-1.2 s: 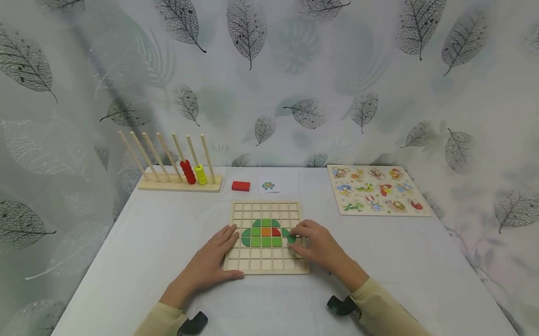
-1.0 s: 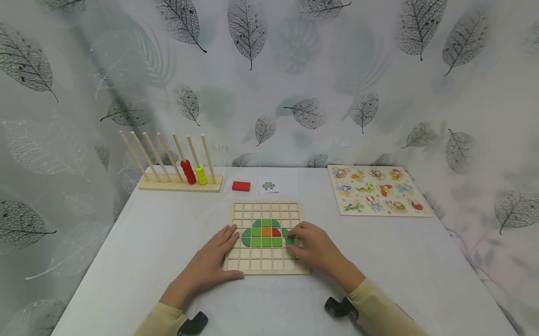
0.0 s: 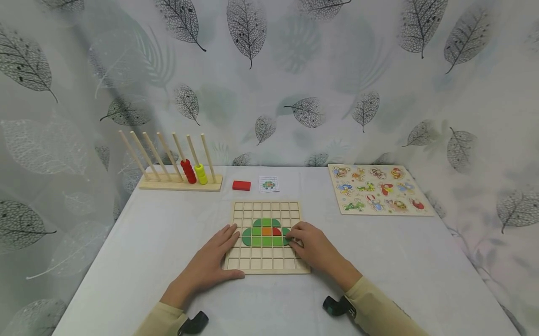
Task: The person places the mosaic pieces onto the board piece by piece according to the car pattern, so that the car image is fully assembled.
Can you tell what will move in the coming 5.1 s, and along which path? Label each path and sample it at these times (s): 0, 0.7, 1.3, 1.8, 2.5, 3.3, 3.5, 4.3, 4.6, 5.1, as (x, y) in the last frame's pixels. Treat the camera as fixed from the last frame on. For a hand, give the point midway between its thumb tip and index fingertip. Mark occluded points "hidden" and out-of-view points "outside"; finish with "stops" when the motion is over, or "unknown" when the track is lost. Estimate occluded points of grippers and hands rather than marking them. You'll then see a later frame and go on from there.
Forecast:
right hand: (290, 243) (288, 240) (287, 241) (292, 236) (317, 229) (330, 239) (330, 245) (336, 256) (336, 257) (339, 250)

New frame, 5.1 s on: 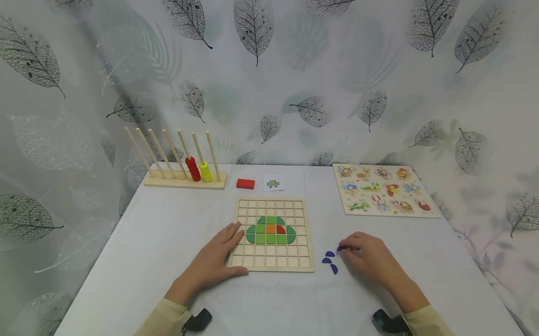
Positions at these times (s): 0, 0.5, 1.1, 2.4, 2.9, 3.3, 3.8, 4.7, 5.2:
blue semicircle mosaic piece: (340, 248) (335, 240) (319, 238) (291, 241) (283, 245) stops
right hand: (343, 251) (337, 243) (322, 241) (294, 244) (284, 248) stops

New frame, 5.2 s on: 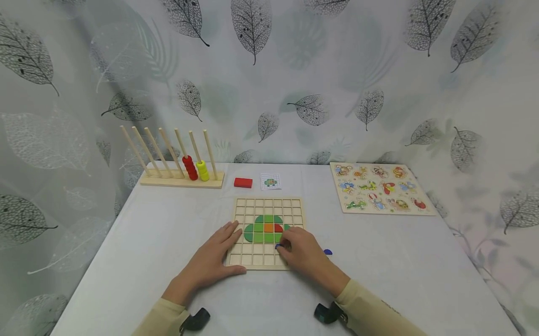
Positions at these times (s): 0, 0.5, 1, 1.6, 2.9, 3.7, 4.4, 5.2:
right hand: (281, 249) (282, 248) (287, 246) (300, 238) (330, 236) (331, 258) (332, 272) (328, 277)

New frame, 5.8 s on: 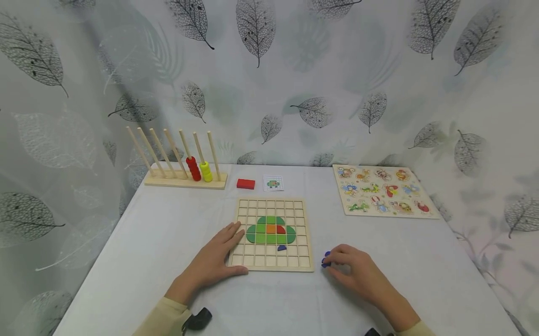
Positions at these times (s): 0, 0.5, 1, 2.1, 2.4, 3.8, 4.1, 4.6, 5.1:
blue semicircle mosaic piece: (326, 265) (318, 258) (307, 249) (288, 248) (285, 251) stops
right hand: (328, 269) (320, 263) (309, 254) (289, 254) (286, 254) (283, 254) stops

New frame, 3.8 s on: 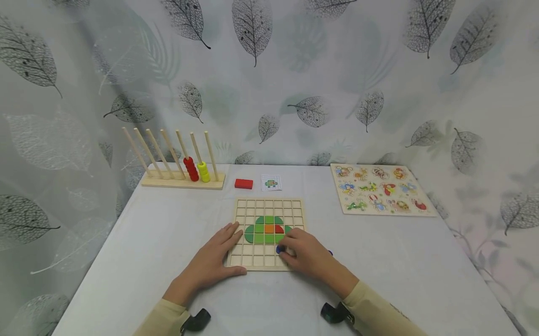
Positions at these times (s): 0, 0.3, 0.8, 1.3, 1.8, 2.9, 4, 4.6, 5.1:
right hand: (282, 253) (281, 253) (281, 252) (280, 252) (288, 248) (318, 235) (330, 250) (331, 255) (330, 254)

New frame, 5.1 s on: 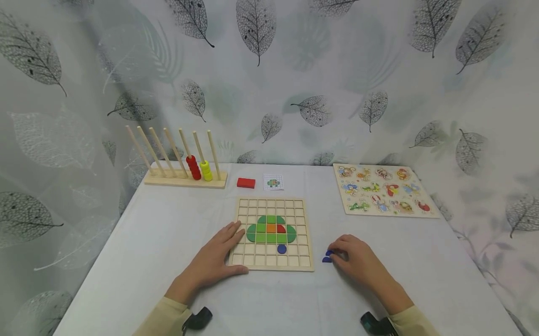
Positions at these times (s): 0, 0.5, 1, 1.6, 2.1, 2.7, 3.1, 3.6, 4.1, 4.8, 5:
blue semicircle mosaic piece: (329, 253) (329, 252) (330, 251) (328, 247) (324, 241) (314, 238) (306, 235) (300, 235) (292, 235) (278, 239) (274, 240)
right hand: (332, 255) (333, 254) (332, 253) (331, 250) (326, 245) (316, 242) (309, 238) (302, 238) (293, 240) (279, 242) (277, 243)

